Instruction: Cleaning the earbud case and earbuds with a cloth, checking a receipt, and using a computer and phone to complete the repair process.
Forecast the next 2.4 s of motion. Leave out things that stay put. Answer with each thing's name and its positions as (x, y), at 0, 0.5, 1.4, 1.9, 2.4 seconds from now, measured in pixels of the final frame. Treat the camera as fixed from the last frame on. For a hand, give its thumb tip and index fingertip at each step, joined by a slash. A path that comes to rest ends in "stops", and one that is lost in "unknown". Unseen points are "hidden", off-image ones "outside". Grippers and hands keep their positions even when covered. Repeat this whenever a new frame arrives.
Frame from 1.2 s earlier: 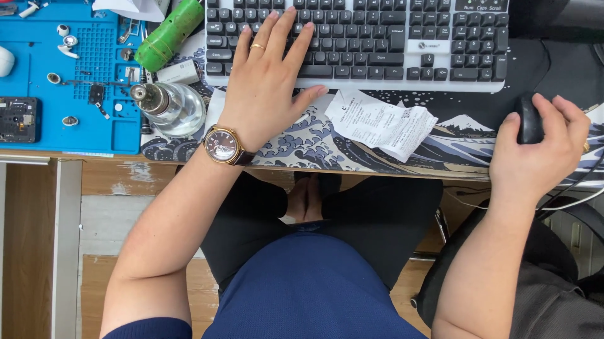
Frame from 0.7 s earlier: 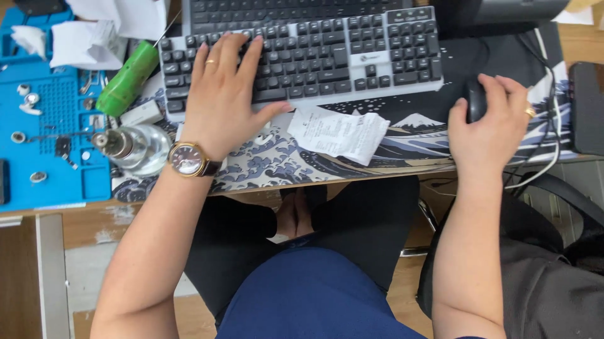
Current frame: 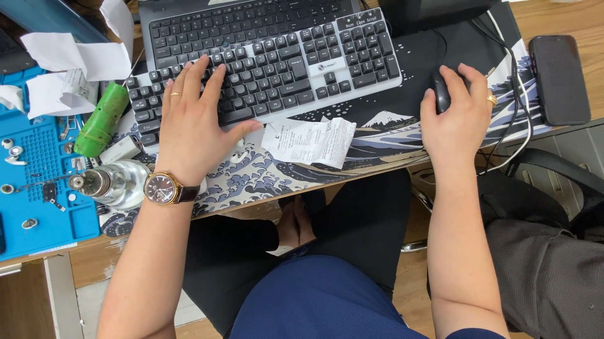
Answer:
right hand: (433, 91)/(443, 69) (433, 92)/(442, 71) (430, 95)/(441, 72) (430, 94)/(438, 73) (426, 101)/(442, 82)

